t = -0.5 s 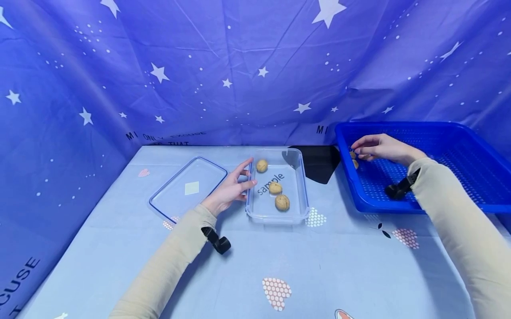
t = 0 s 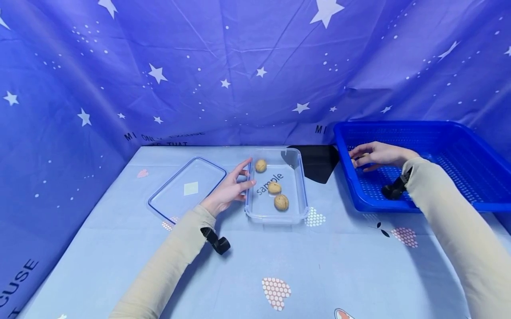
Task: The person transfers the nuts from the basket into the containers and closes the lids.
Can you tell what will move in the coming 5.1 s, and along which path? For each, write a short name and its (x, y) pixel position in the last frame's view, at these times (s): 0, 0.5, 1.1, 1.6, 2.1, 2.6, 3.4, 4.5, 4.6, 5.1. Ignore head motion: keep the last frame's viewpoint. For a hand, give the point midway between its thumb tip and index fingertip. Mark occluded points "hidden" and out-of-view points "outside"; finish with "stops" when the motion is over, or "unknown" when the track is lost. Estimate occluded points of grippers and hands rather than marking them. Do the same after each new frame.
walnut: (354, 163) (354, 163) (353, 157) (354, 152) (357, 146) (361, 140) (339, 148) (299, 175) (296, 176) (285, 190)
right hand: (355, 160) (356, 167) (357, 155) (359, 150) (363, 143) (366, 136) (345, 145) (302, 173) stops

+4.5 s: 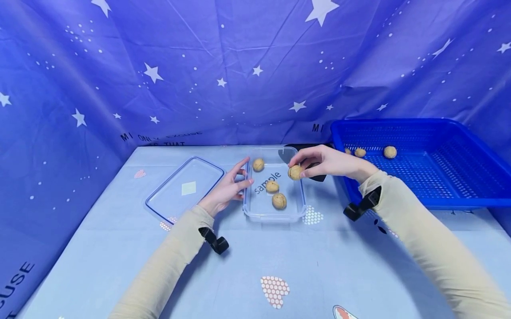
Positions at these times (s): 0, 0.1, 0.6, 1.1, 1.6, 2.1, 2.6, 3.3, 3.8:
walnut: (296, 173) (293, 175) (283, 188) stops
right hand: (299, 171) (297, 173) (298, 172) (304, 170) (312, 162) (322, 152) (337, 145) (352, 140) (354, 142)

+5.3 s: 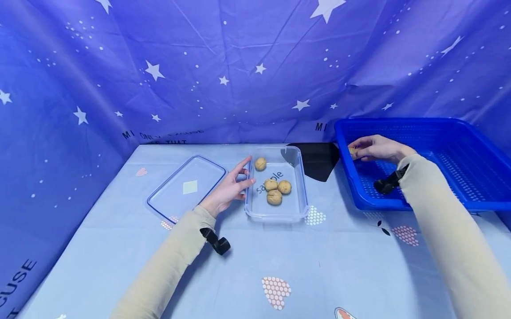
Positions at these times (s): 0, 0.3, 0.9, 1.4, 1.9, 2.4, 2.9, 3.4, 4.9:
walnut: (353, 152) (352, 148) (353, 141) (348, 143) (336, 146) (318, 156) (301, 167) (294, 183) (293, 209)
right hand: (356, 151) (356, 147) (358, 138) (354, 141) (340, 145) (322, 155) (307, 168) (300, 182) (326, 160)

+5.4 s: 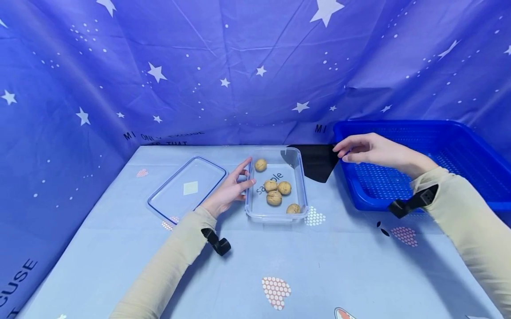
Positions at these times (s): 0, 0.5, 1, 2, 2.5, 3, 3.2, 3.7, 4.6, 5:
walnut: (393, 154) (393, 154) (393, 154) (393, 154) (394, 153) (391, 160) (390, 163) (386, 153) (369, 143) (363, 141)
right hand: (344, 154) (360, 145) (368, 140) (387, 142) (397, 145) unknown

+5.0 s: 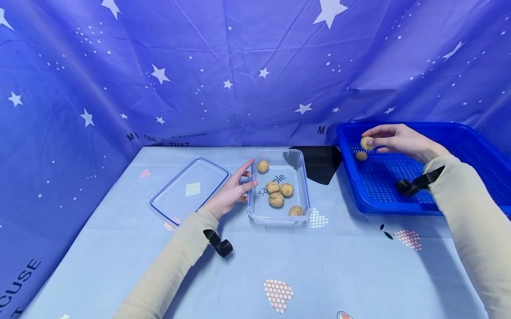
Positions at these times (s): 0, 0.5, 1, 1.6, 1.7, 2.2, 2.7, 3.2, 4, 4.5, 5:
walnut: (366, 143) (355, 144) (337, 148) (316, 166) (313, 169) (300, 183) (285, 206) stops
right hand: (370, 138) (358, 139) (339, 144) (317, 163) (314, 166) (301, 182) (298, 184) (305, 176) (326, 159) (339, 151) (354, 145)

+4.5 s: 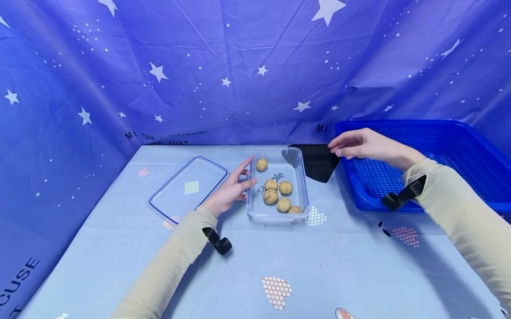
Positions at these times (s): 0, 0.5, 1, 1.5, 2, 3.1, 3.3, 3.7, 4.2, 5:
small walnut: (360, 154) (360, 154) (360, 154) (360, 154) (359, 153) (355, 144) (355, 141) (355, 137) (346, 137) (296, 169)
right hand: (338, 149) (352, 143) (360, 141) (363, 144) (363, 148) (360, 142) (360, 139) (362, 135) (351, 134) (302, 164)

